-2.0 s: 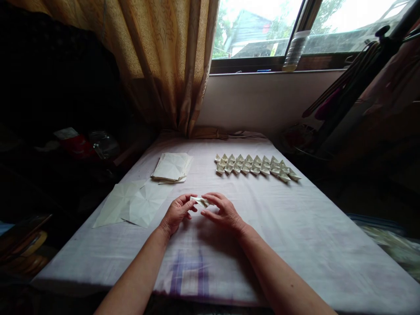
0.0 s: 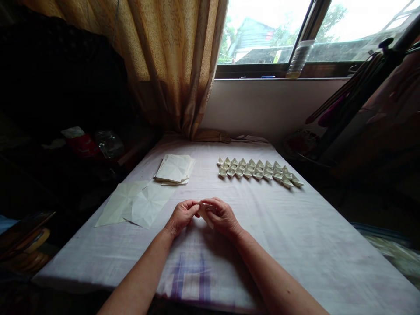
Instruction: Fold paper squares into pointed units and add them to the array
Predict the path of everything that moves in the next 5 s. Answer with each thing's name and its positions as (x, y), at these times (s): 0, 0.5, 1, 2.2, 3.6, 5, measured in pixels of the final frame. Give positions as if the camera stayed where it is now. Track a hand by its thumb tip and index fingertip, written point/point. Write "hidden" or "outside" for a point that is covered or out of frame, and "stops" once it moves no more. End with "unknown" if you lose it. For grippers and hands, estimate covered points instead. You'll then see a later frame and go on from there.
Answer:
small folded white paper piece: (203, 208) (204, 213) (202, 213) (206, 207) (207, 189) (203, 178)
left hand: (202, 206)/(203, 208) (203, 206)/(203, 209) (200, 204)/(203, 208) (203, 197)/(202, 201) (205, 182)/(203, 187) (200, 178)/(197, 182)
right hand: (209, 211)/(200, 203) (210, 213)/(201, 206) (205, 212)/(199, 208) (205, 199)/(206, 202) (206, 184)/(205, 187) (210, 175)/(211, 177)

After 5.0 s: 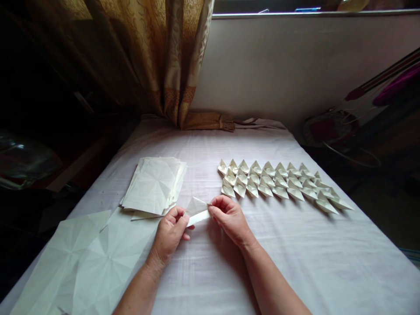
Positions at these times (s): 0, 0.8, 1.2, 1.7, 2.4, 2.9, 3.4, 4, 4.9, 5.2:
left hand: (193, 216)/(189, 219) (188, 211)/(181, 207) (188, 212)/(183, 209) (193, 215)/(189, 210) (187, 208)/(187, 212) (189, 211)/(186, 206) (187, 214)/(188, 212) (187, 211)/(182, 211) (185, 209)/(177, 211) (177, 207)/(181, 207)
right hand: (209, 207)/(212, 208) (215, 216)/(204, 210) (212, 212)/(204, 211) (215, 204)/(211, 207) (212, 207)/(210, 202) (211, 208)/(207, 205) (210, 209)/(206, 209) (207, 210)/(207, 213) (205, 216)/(202, 213) (209, 213)/(207, 211)

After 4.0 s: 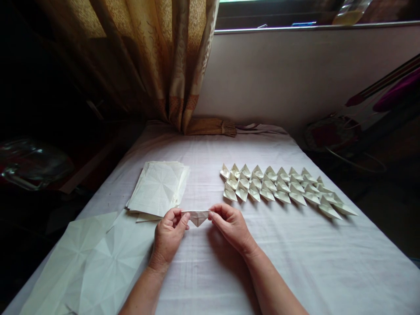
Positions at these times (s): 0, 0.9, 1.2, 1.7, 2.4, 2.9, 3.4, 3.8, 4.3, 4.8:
left hand: (190, 214)/(185, 214) (188, 212)/(180, 213) (181, 209)/(184, 210) (187, 212)/(185, 215) stops
right hand: (210, 213)/(209, 217) (207, 218)/(205, 216) (211, 216)/(209, 214) (211, 221)/(205, 216) (207, 220)/(206, 222) (210, 214)/(213, 223) (212, 211)/(215, 221) (211, 214)/(214, 222) (209, 215)/(208, 226) (210, 209)/(208, 215)

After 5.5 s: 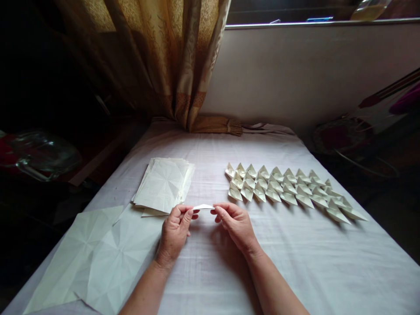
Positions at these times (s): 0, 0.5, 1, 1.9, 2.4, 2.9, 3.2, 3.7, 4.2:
left hand: (193, 209)/(191, 210) (195, 213)/(191, 210) (193, 214)/(191, 206) (195, 214)/(197, 207) (196, 214)/(200, 210) (199, 217)/(202, 213) (197, 215)/(200, 208) (194, 216)/(199, 204) (193, 217)/(199, 205)
right hand: (215, 206)/(213, 209) (213, 212)/(210, 206) (211, 209)/(209, 203) (209, 213)/(202, 206) (209, 213)/(199, 207) (210, 213)/(203, 207) (210, 215)/(199, 211) (210, 214)/(205, 206) (211, 216)/(205, 211)

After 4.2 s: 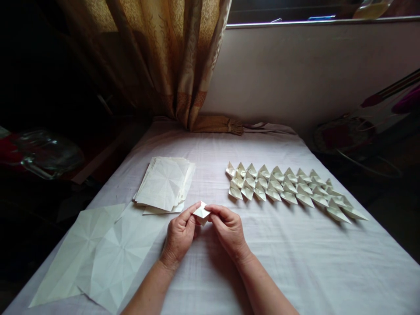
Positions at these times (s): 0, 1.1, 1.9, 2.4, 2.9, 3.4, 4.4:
left hand: (193, 215)/(200, 204) (201, 217)/(200, 206) (199, 211)/(195, 208) (199, 212)/(195, 209) (200, 212)/(198, 213) (205, 218)/(202, 221) (205, 218)/(200, 207)
right hand: (211, 215)/(205, 210) (212, 216)/(204, 208) (205, 213)/(205, 222) (206, 215)/(203, 222) (209, 216)/(210, 225) (210, 213)/(211, 221) (212, 209)/(212, 219)

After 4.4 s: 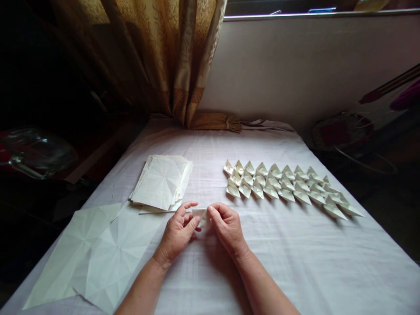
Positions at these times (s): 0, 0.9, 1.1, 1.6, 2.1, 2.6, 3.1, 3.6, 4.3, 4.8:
small folded white paper piece: (200, 218) (206, 215) (207, 216) (206, 217) (208, 216) (207, 215) (207, 215) (209, 217) (211, 230) (212, 230)
left hand: (203, 217)/(197, 206) (196, 218)/(197, 209) (204, 227)/(207, 212) (206, 233)/(207, 212) (206, 233)/(209, 212) (201, 242)/(206, 219) (198, 244)/(204, 222) (205, 215)/(204, 218) (204, 245)/(209, 234) (204, 245)/(207, 235)
right hand: (210, 207)/(209, 218) (214, 207)/(214, 212) (214, 207)/(213, 213) (209, 217)/(205, 209) (222, 220)/(219, 210) (212, 232)/(208, 216) (214, 242)/(207, 223) (215, 237)/(208, 224) (217, 246)/(213, 226) (219, 259)/(211, 240)

